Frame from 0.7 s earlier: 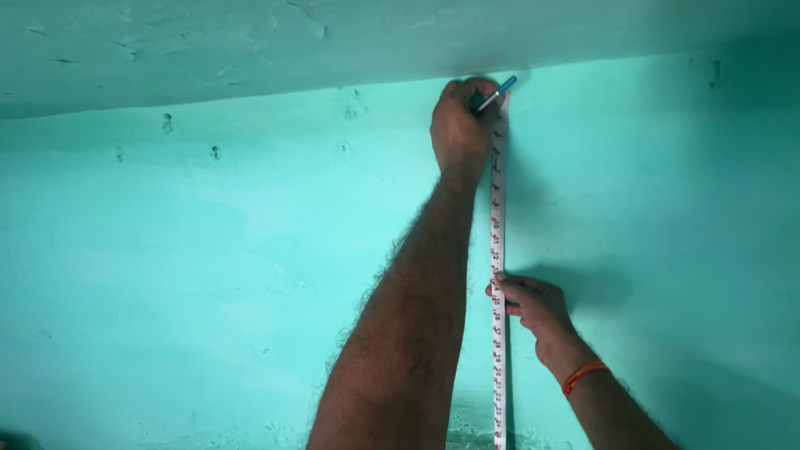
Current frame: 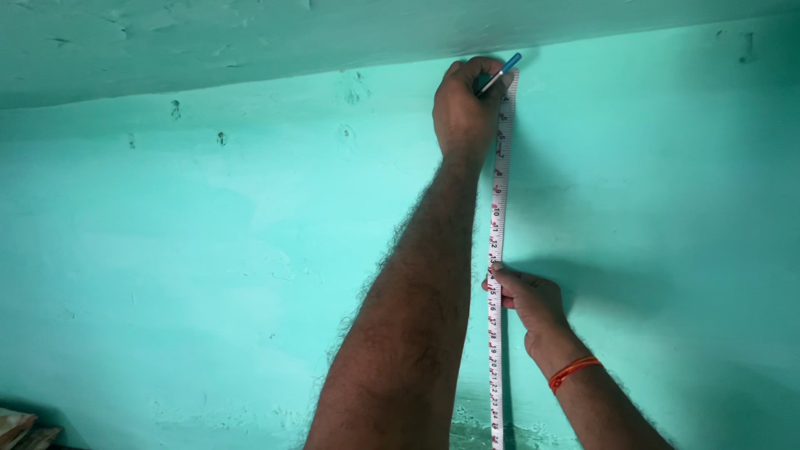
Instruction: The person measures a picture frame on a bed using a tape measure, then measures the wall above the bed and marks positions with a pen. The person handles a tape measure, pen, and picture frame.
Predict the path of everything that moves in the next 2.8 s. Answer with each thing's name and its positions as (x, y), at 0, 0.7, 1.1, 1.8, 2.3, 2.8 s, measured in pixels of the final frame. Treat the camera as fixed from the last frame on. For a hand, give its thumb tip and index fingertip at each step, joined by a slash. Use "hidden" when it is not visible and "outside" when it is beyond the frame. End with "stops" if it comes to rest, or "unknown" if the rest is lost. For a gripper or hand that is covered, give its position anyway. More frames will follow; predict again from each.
right hand: (495, 268)/(489, 273) (492, 271)/(489, 276) (496, 269)/(489, 276) (495, 259)/(490, 270) (499, 248)/(496, 257) (505, 252)/(499, 263)

